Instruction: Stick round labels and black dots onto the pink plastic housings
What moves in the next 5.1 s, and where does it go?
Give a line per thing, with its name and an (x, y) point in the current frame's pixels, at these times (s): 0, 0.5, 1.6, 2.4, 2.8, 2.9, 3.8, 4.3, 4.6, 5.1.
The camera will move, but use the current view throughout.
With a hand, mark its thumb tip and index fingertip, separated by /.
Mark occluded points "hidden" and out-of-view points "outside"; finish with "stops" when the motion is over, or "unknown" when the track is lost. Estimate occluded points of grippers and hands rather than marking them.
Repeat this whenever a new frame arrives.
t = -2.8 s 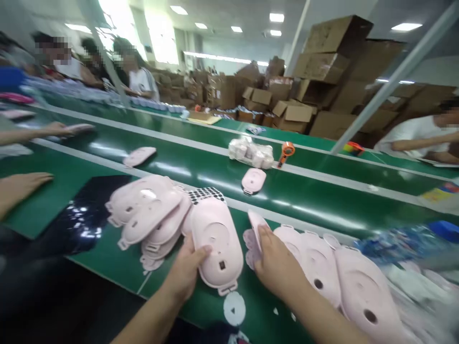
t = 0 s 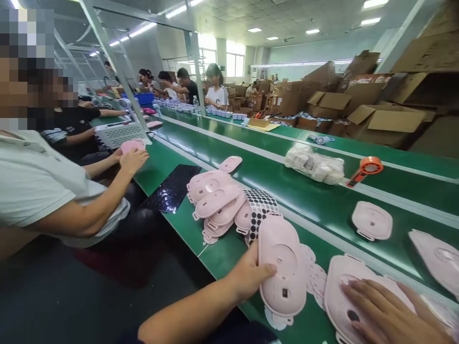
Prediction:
pink plastic housing: (281, 266) (290, 256) (294, 243) (299, 243) (313, 256) (324, 263) (349, 291) (354, 293) stops
pink plastic housing: (353, 298) (356, 287) (343, 209) (363, 218) outside stops
left hand: (279, 268)/(275, 242) (283, 253)/(274, 232) (289, 238)/(275, 222) (294, 238)/(279, 222) (309, 256)/(295, 233) (322, 265)/(306, 239) (317, 275)/(322, 249) (312, 252)/(320, 228) (309, 248)/(316, 223) (306, 247)/(315, 224)

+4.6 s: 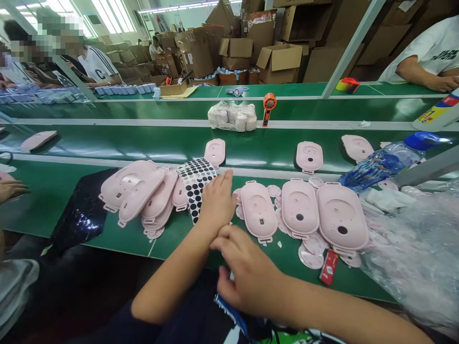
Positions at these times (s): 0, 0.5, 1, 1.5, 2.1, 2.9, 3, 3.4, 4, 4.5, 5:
pink plastic housing: (258, 210) (258, 210) (258, 210) (258, 210) (258, 210) (258, 210) (258, 210) (252, 205) (240, 192) (237, 192) (232, 192)
sheet of black dot stickers: (196, 183) (196, 183) (196, 183) (209, 190) (237, 213) (212, 197) stops
black dot sticker: hidden hidden hidden hidden hidden (269, 219) (268, 215) (273, 215) (264, 218) (263, 218) (240, 220)
left hand: (233, 194)/(232, 171) (229, 194)/(231, 172) (229, 191)/(231, 172) (212, 186)/(206, 165) (220, 212)/(231, 211) (225, 200)/(224, 185) (246, 220)/(245, 202) (257, 212)/(255, 204) (255, 215)/(241, 193) (254, 217)/(245, 197) (239, 210)/(227, 188)
right hand: (231, 256)/(216, 234) (225, 264)/(215, 236) (228, 260)/(219, 229) (246, 252)/(236, 245) (256, 216)/(251, 212) (272, 216)/(272, 220) (270, 213)/(270, 218) (274, 210)/(274, 217) (272, 216)/(271, 223) (270, 215)/(269, 221) (259, 212)/(264, 194)

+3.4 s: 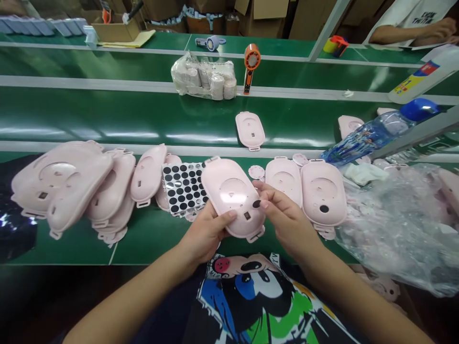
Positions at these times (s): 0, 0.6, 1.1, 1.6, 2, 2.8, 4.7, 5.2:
pink plastic housing: (232, 198) (216, 189) (212, 191) (207, 186) (177, 176) (220, 209) (266, 101) (294, 85)
pink plastic housing: (250, 130) (250, 130) (250, 130) (250, 130) (250, 130) (250, 130) (250, 130) (394, 76)
black dot sticker: (257, 204) (250, 215) (249, 217) (223, 215) (190, 198) (221, 251) (251, 120) (266, 98)
round pink patterned label: hidden hidden hidden hidden (237, 189) (222, 215) (253, 100) (269, 88)
left hand: (238, 206)/(236, 193) (236, 215)/(217, 184) (235, 217)/(222, 190) (215, 208)/(199, 179) (189, 198)/(177, 173) (222, 214)/(217, 190) (237, 115)/(230, 108) (227, 94)/(216, 98)
right hand: (258, 201)/(258, 208) (257, 212)/(255, 220) (255, 211)/(254, 219) (240, 205)/(246, 182) (244, 190)/(240, 187) (234, 206)/(244, 167) (420, 200)/(439, 161) unknown

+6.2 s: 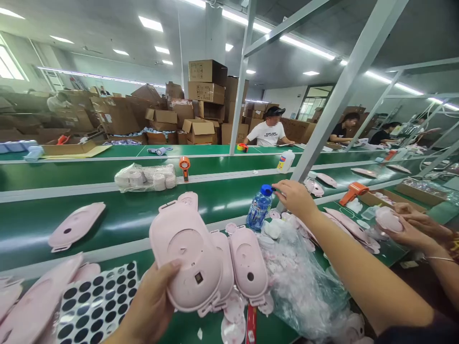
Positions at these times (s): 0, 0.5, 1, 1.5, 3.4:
pink plastic housing: (185, 256) (213, 259) (217, 256) (217, 257) (188, 281)
black dot sticker: hidden hidden (205, 288) (208, 289) (170, 332)
left hand: (186, 258)/(181, 239) (192, 263)/(202, 240) (196, 265)/(208, 250) (197, 265)/(204, 241) (165, 289)/(167, 267)
right hand: (276, 190)/(272, 187) (246, 244)/(229, 245) (227, 290)/(215, 289) (230, 294)/(219, 295) (174, 276)/(195, 231)

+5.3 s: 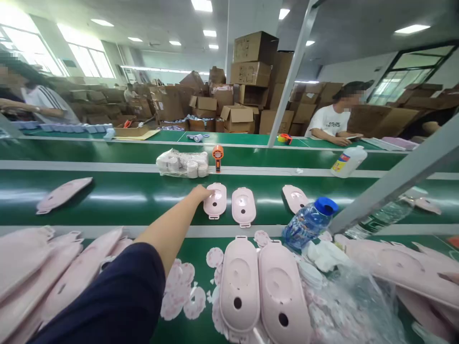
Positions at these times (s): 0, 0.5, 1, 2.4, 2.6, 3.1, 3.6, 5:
pink plastic housing: (214, 200) (208, 194) (64, 302) (150, 304) (144, 322) outside (174, 303) (229, 209)
pink plastic housing: hidden hidden (171, 315) outside stops
round pink patterned label: hidden hidden hidden (162, 298) (151, 321) (156, 327) (179, 305) (230, 205)
left hand: (214, 186)/(210, 186) (206, 183)/(206, 185) (45, 301)/(57, 276) (133, 323)/(153, 264) (142, 330)/(157, 270) (145, 318)/(159, 270) (162, 296)/(166, 251) (150, 239)/(149, 227)

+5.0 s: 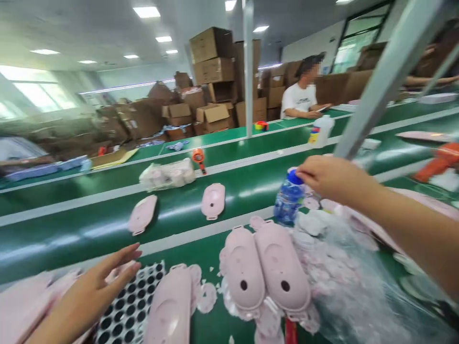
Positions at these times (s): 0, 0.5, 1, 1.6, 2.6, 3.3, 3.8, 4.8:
pink plastic housing: (143, 214) (139, 220) (121, 234) outside (76, 333) outside (144, 299) (194, 220)
black dot sticker: hidden hidden hidden hidden outside hidden (118, 338) (192, 225)
round pink patterned label: hidden hidden hidden hidden (177, 332) outside (129, 306) (195, 216)
left hand: (139, 257)/(138, 247) (139, 206)/(139, 206) (107, 249)/(114, 229) outside/(86, 286) (106, 327)/(126, 273) outside/(156, 304) unknown

